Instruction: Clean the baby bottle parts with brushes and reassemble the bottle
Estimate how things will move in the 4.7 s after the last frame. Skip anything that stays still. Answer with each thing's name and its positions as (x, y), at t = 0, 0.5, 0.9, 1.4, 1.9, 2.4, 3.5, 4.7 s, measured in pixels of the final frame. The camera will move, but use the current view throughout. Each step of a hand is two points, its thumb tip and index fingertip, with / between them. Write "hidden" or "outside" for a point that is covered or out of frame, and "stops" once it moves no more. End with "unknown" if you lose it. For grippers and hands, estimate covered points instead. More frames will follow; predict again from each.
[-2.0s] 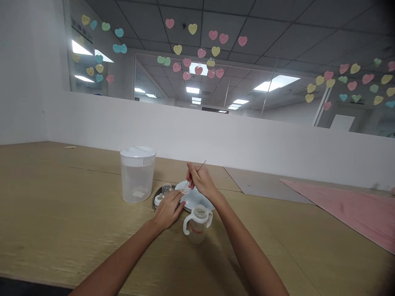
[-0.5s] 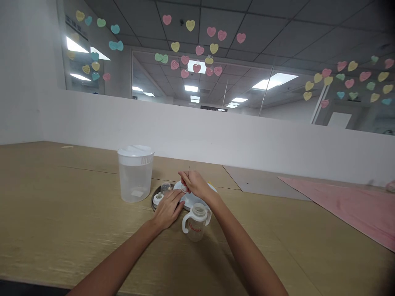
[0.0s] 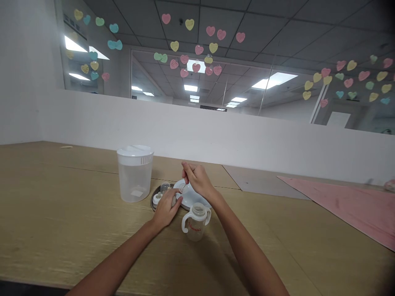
left hand: (182, 197)/(182, 193) (182, 198)/(186, 199) (184, 200)/(188, 200) (184, 200)/(187, 200) (182, 196)/(185, 196) (181, 196)/(185, 196) (183, 196)/(184, 199) (180, 193)/(183, 195)
right hand: (183, 162)/(184, 179) (175, 168)/(184, 184) (172, 171)/(182, 186) (170, 179)/(179, 192) (171, 177)/(177, 193) (168, 181)/(178, 196) (174, 188)/(176, 192) (176, 184)/(181, 190)

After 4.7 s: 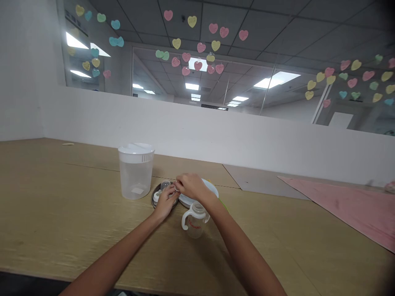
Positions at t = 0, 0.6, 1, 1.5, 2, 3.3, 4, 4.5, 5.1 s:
thin wire straw brush: hidden (184, 184) (190, 177) (214, 176) (207, 188) hidden hidden hidden hidden
clear weighted straw with disc top: hidden (181, 191) (184, 193) hidden hidden (191, 177) hidden hidden (200, 177)
left hand: (181, 191)/(184, 193) (183, 192)/(185, 194) (183, 195)/(186, 195) (184, 195)/(186, 196) (184, 195)/(186, 197) (182, 193)/(185, 191) (182, 196)/(186, 197) (195, 220)/(196, 204) (195, 219)/(196, 204)
right hand: (176, 182)/(181, 188) (184, 169)/(187, 175) (195, 158)/(200, 170) (212, 168)/(213, 176) (213, 177)/(214, 182) (191, 174)/(189, 173) (207, 197)/(204, 197) (190, 198)/(191, 201) (197, 168)/(194, 173)

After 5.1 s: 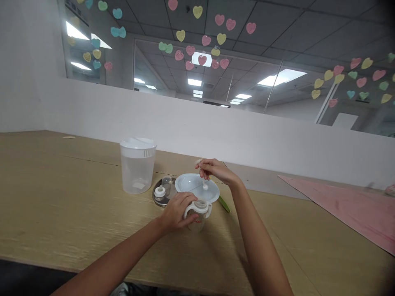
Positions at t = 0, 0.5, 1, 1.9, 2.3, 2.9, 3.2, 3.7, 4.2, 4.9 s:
clear weighted straw with disc top: (202, 173) (200, 181) (200, 192) (198, 207) stops
white collar ring with nipple: (160, 192) (160, 192) (160, 192) (162, 191) (178, 178) (184, 186) (184, 184) (184, 180) (181, 182) (183, 179)
left hand: (197, 215)/(198, 200) (197, 215)/(197, 200) (196, 215)/(195, 199) (163, 185)/(160, 189) (173, 183)/(173, 180) (177, 184)/(179, 184) (177, 184)/(179, 181) (185, 190)/(181, 184) (181, 189)/(175, 191) (181, 188)/(179, 183)
right hand: (199, 164)/(197, 169) (198, 173)/(194, 177) (202, 198)/(198, 193) (202, 196)/(194, 189) (182, 187)/(178, 173) (181, 193)/(171, 180) (181, 191)/(175, 175) (179, 190)/(178, 179) (179, 193)/(178, 181) (178, 188)/(178, 179)

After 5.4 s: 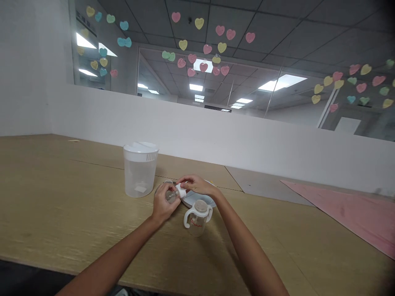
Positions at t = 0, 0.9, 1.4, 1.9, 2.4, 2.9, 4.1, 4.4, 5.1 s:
white collar ring with nipple: (181, 191) (181, 188) (182, 186) (181, 188) (182, 187) (181, 188) (199, 202) (199, 201) (199, 205)
left hand: (177, 195)/(176, 192) (178, 192)/(177, 193) (178, 193)/(178, 189) (177, 191)/(177, 193) (178, 193)/(177, 191) (178, 191)/(177, 192) (187, 211)/(182, 216) stops
right hand: (179, 185)/(176, 186) (181, 196)/(175, 185) (182, 195)/(176, 182) (181, 197)/(174, 184) (183, 196)/(176, 183) (182, 197)/(174, 183) (203, 203)/(196, 196) (202, 197)/(196, 194) (195, 200)/(207, 198)

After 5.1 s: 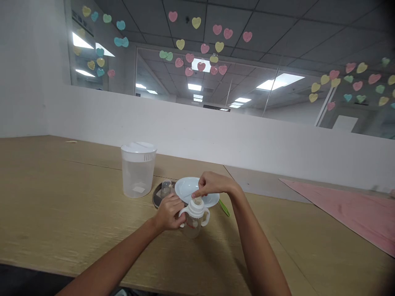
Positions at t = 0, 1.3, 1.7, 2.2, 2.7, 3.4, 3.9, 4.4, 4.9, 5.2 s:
left hand: (184, 211)/(179, 216) (183, 210)/(178, 215) (183, 211)/(178, 216) (183, 210)/(178, 216) (183, 210)/(179, 215) (183, 210)/(179, 215) (183, 210)/(179, 216) (183, 209)/(179, 213) (184, 211)/(186, 206) (185, 212)/(187, 207)
right hand: (193, 200)/(205, 197) (193, 196)/(192, 193) (197, 193)/(192, 191) (192, 199)/(202, 196) (193, 198)/(196, 191) (194, 207)/(187, 189) (187, 197)/(188, 192) (191, 201)/(185, 192) (194, 203)/(188, 192) (197, 201)/(192, 190)

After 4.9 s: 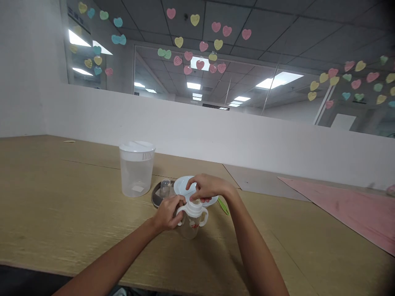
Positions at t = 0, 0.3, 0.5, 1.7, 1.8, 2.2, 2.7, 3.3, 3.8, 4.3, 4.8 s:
clear dome bottle cap: (165, 188) (165, 188) (165, 188) (165, 188) (165, 188) (165, 188) (166, 185) (167, 189) (167, 190) (183, 186) (197, 183)
left hand: (183, 210)/(185, 205) (184, 211)/(186, 206) (183, 210)/(187, 206) (184, 209)/(186, 213) (184, 209)/(185, 213) (178, 199)/(179, 194) (167, 192)/(170, 186) (170, 195)/(171, 182) (166, 191)/(168, 181) (177, 196)/(180, 186) (185, 209)/(186, 202)
right hand: (193, 202)/(187, 191) (196, 200)/(191, 189) (195, 201)/(190, 191) (196, 204)/(193, 199) (196, 204)/(193, 199) (188, 205)/(192, 192) (187, 200)/(193, 194) (185, 199)/(192, 194) (186, 200)/(192, 194) (185, 196)/(176, 179) (198, 195)/(192, 179)

